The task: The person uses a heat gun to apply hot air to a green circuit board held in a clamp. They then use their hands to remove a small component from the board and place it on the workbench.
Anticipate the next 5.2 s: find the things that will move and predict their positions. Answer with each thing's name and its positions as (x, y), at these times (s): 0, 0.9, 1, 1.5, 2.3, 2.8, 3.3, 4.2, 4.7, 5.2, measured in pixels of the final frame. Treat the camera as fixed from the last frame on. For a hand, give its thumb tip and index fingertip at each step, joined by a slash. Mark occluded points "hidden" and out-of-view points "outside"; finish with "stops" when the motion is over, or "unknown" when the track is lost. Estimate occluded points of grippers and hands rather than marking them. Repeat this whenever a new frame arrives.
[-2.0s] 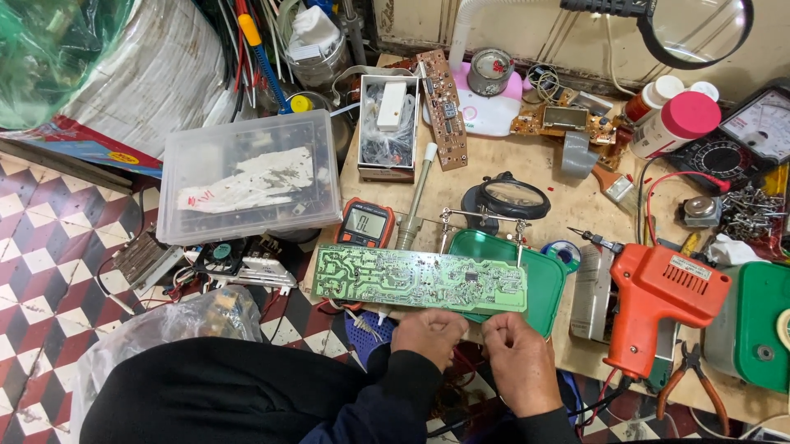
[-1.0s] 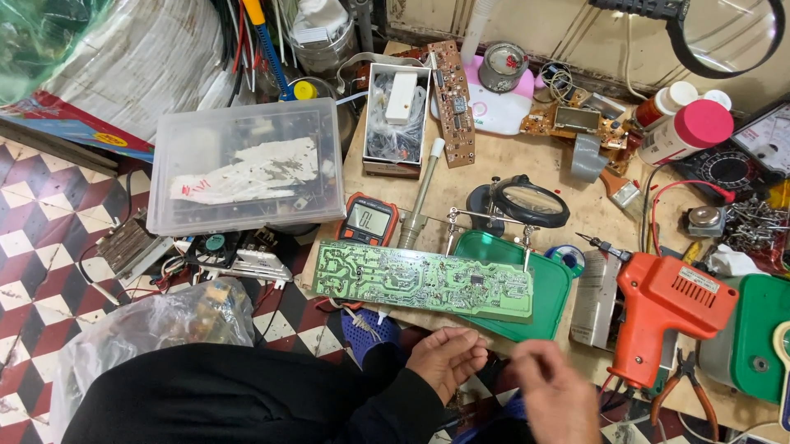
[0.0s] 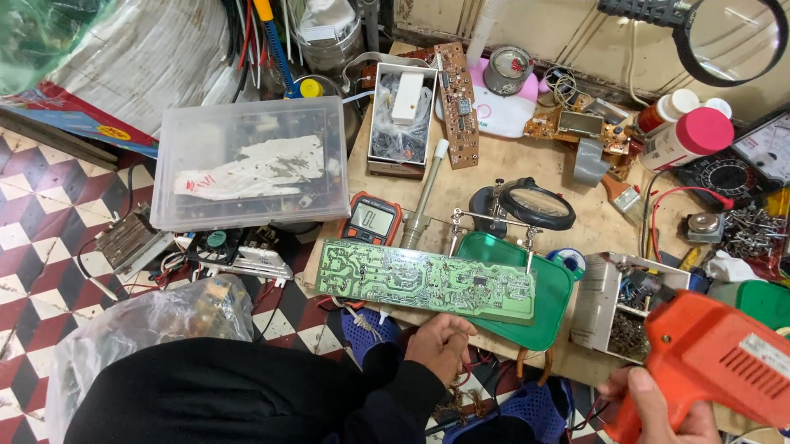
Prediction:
orange soldering gun: (710, 364) (567, 355) (567, 355) (565, 355) (564, 354) (566, 354) (566, 353) (564, 354) (580, 361) (565, 355)
right hand: (635, 371)/(626, 371) (517, 368)/(522, 372) (516, 368)/(519, 373) (516, 367)/(522, 367) (515, 367)/(517, 371) (516, 368)/(518, 374) (517, 365)/(515, 368) (514, 364)/(514, 369) (530, 365)/(523, 373) (514, 364)/(510, 375)

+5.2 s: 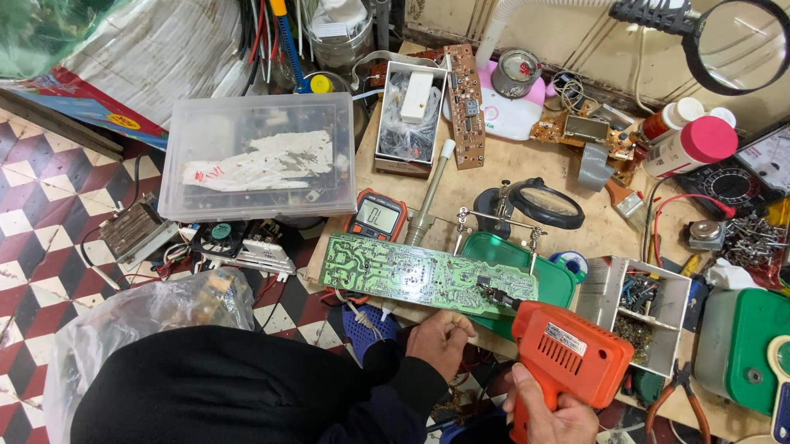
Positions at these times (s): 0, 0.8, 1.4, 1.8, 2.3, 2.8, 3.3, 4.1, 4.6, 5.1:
orange soldering gun: (568, 356) (612, 364) (683, 339) (685, 348) stops
left hand: (463, 329)/(469, 336) (459, 331)/(468, 338) (469, 334)/(466, 343) (460, 347)/(470, 339) (445, 348)/(451, 348) (482, 310)/(466, 298) (457, 283)/(451, 292) (457, 284)/(452, 293) (446, 273)/(441, 278) (440, 268)/(436, 272)
right hand: (516, 365)/(512, 376) (555, 365)/(536, 376) (660, 328)/(655, 325) (655, 363)/(678, 377) (469, 318)/(466, 321) (511, 312)/(506, 314) (509, 311)/(503, 312) (519, 308)/(513, 317) (494, 319)/(491, 331) (503, 319)/(498, 327)

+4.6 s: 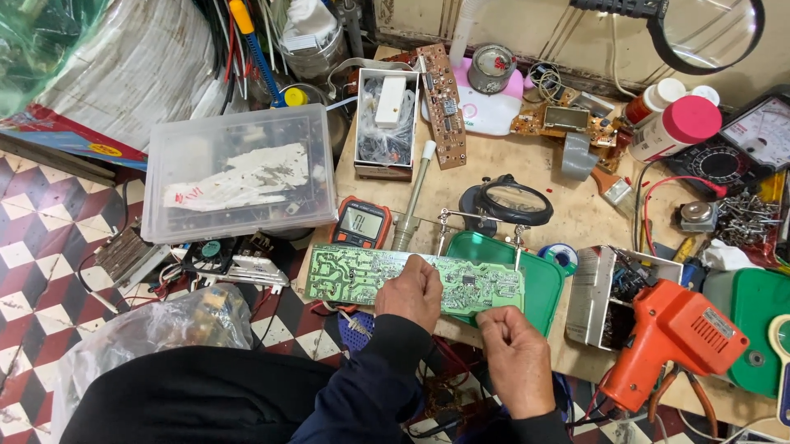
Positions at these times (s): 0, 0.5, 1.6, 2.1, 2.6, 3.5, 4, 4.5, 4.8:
left hand: (432, 275)/(427, 281) (426, 270)/(422, 275) (442, 273)/(433, 280) (441, 278)/(437, 282) (539, 363)/(533, 349) (495, 378)/(499, 376) (444, 319)/(443, 320) (438, 313)/(441, 315) (460, 346)/(463, 346)
right hand: (481, 319)/(479, 331) (490, 318)/(486, 327) (526, 362)/(523, 375) (566, 387)/(560, 400) (576, 406)/(575, 406) (501, 390)/(496, 422) unknown

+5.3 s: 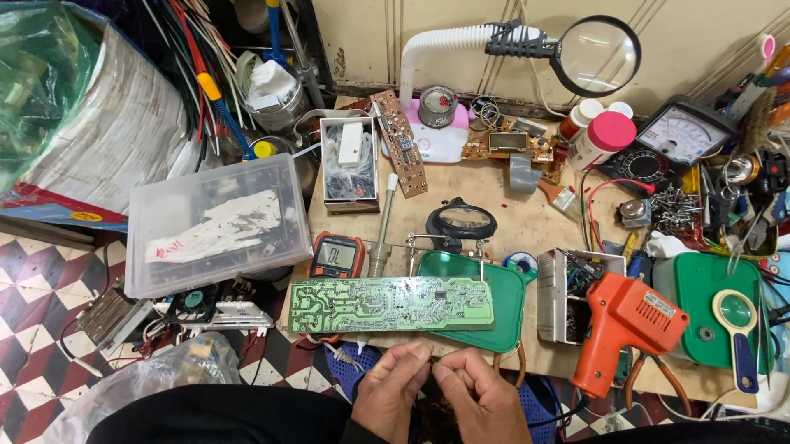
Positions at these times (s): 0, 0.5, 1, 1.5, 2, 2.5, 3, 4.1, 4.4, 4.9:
long green circuit board: (391, 305) (391, 305) (391, 305) (391, 305) (391, 305) (396, 306) (395, 308) (394, 316) (394, 320) (383, 325)
left hand: (420, 350)/(420, 347) (397, 329)/(394, 328) (407, 330)/(412, 330) (413, 264)/(399, 276) (416, 260)/(398, 275) (415, 260)/(407, 272) (415, 264)/(408, 267) (419, 258)/(411, 265) (417, 257)/(408, 264) (494, 268)/(468, 281)
right hand: (438, 370)/(439, 386) (448, 372)/(450, 388) (442, 370)/(443, 389) (496, 264)/(487, 267) (480, 261)/(486, 269) (480, 260)/(476, 262) (502, 271)/(492, 273) (419, 340)/(423, 347) (423, 343)/(428, 351) (418, 346)/(429, 359)

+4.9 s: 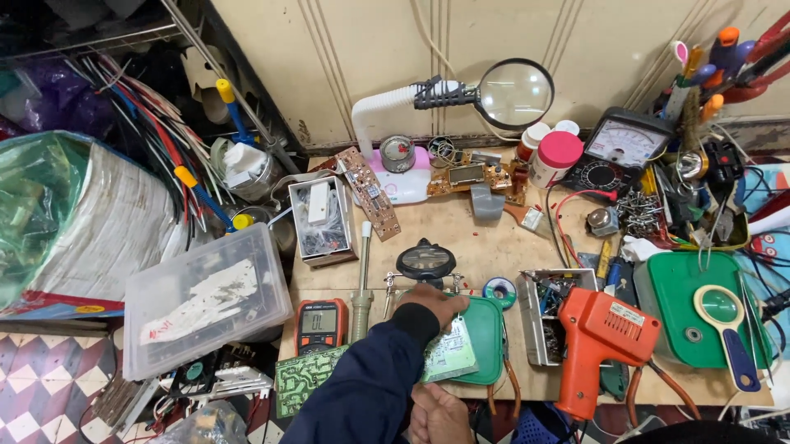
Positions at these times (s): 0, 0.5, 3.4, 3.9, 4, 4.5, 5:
long green circuit board: (377, 368) (376, 370) hidden (385, 348) (388, 351) (399, 365) (400, 375)
right hand: (410, 385)/(422, 397) (410, 393)/(419, 403) (509, 328)/(530, 308) (508, 325)/(525, 309) (510, 325)/(526, 310) (524, 323)/(524, 314) (484, 320)/(484, 306)

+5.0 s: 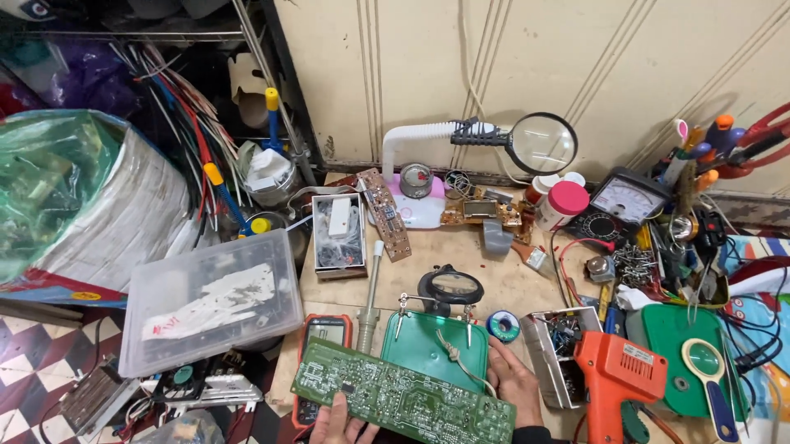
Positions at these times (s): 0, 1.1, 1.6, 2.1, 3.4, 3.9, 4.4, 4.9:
long green circuit board: (401, 400) (430, 396) (434, 408) (458, 403) (447, 371) (449, 376) (456, 376) (455, 371)
left hand: (337, 396)/(327, 411) (359, 377)/(349, 381) (365, 388)/(357, 392) (399, 401)/(379, 415) (393, 378)/(396, 386) (461, 326)/(447, 328) (483, 331)/(468, 342) (475, 319)/(454, 328)

